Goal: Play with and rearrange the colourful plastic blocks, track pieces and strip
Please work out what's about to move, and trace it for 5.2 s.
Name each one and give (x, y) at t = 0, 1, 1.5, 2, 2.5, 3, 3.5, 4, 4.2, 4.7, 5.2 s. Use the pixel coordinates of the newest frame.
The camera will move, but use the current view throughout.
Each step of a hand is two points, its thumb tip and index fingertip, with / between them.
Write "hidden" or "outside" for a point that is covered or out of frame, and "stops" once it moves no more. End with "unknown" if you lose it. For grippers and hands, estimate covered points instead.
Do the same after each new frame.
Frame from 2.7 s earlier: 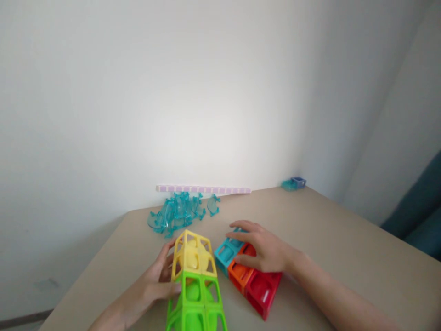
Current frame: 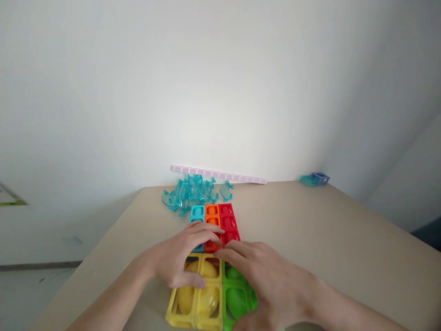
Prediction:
pair of yellow cube blocks: (185, 291) (196, 297) (194, 297) (199, 293) stops
yellow and green four-cube block: (222, 291) (235, 295) (251, 300) (224, 278) (220, 278) (217, 286) (175, 222) (216, 239) (243, 216) (268, 226) (258, 224)
pair of green cube blocks: (254, 296) (273, 307) (283, 312) (259, 286) (251, 285) (261, 292) (238, 300) (225, 293) stops
blue, orange and red six-cube block: (214, 234) (214, 234) (214, 234) (214, 234) (214, 234) (214, 234) (214, 234) (214, 234) (214, 234) (213, 246) (212, 246)
left hand: (210, 290)/(225, 246) (206, 316)/(231, 250) (203, 314)/(231, 250) (209, 307)/(221, 223) (214, 280)/(230, 280) (209, 306)/(213, 277) (194, 239)/(167, 209) (213, 267)/(208, 213) (217, 248)/(216, 213) (198, 250)/(212, 241) (192, 249)/(209, 242)
right hand: outside/(212, 260) outside/(227, 277) outside/(237, 277) (248, 315)/(224, 257) (235, 328)/(227, 224) (261, 330)/(235, 229) outside/(218, 247) (224, 266)/(227, 219) (247, 218)/(240, 204) (263, 206)/(262, 216) (257, 227)/(250, 206)

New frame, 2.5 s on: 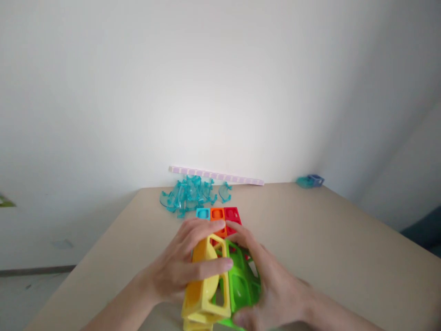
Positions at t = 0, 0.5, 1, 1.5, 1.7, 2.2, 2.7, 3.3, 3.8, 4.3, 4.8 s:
pair of yellow cube blocks: (196, 323) (196, 323) (196, 323) (196, 323) (196, 323) (196, 323) (196, 323) (200, 303) (197, 302) stops
yellow and green four-cube block: (222, 279) (219, 287) (178, 223) (218, 239) (243, 217) (267, 226) (258, 224) (241, 220) (245, 222) stops
pair of green cube blocks: (254, 285) (263, 292) (240, 300) (228, 293) (228, 293) (228, 293) (228, 293) (226, 295) (224, 296) (221, 298) (220, 299)
blue, orange and red six-cube block: (220, 234) (220, 234) (220, 234) (220, 234) (220, 234) (216, 246) (215, 246) (214, 246) (214, 245) (212, 244) (211, 242)
blue, orange and red three-cube row: (217, 213) (217, 213) (217, 213) (217, 213) (217, 213) (219, 218) (218, 218) (213, 217) (214, 221) stops
left hand: (216, 281)/(233, 280) (212, 306)/(217, 277) (196, 239)/(169, 209) (216, 267)/(210, 214) (218, 249)/(216, 213) (199, 251)/(212, 242) (192, 250)/(209, 243) (220, 216)/(229, 213) (230, 214)/(235, 214) stops
right hand: (237, 328)/(228, 224) (264, 329)/(236, 230) outside/(220, 248) (226, 267)/(229, 219) (248, 219)/(241, 205) (262, 206)/(261, 216) (257, 228)/(249, 207) (239, 225)/(240, 207) (225, 261)/(216, 238) (202, 293)/(192, 249) (203, 289)/(193, 253)

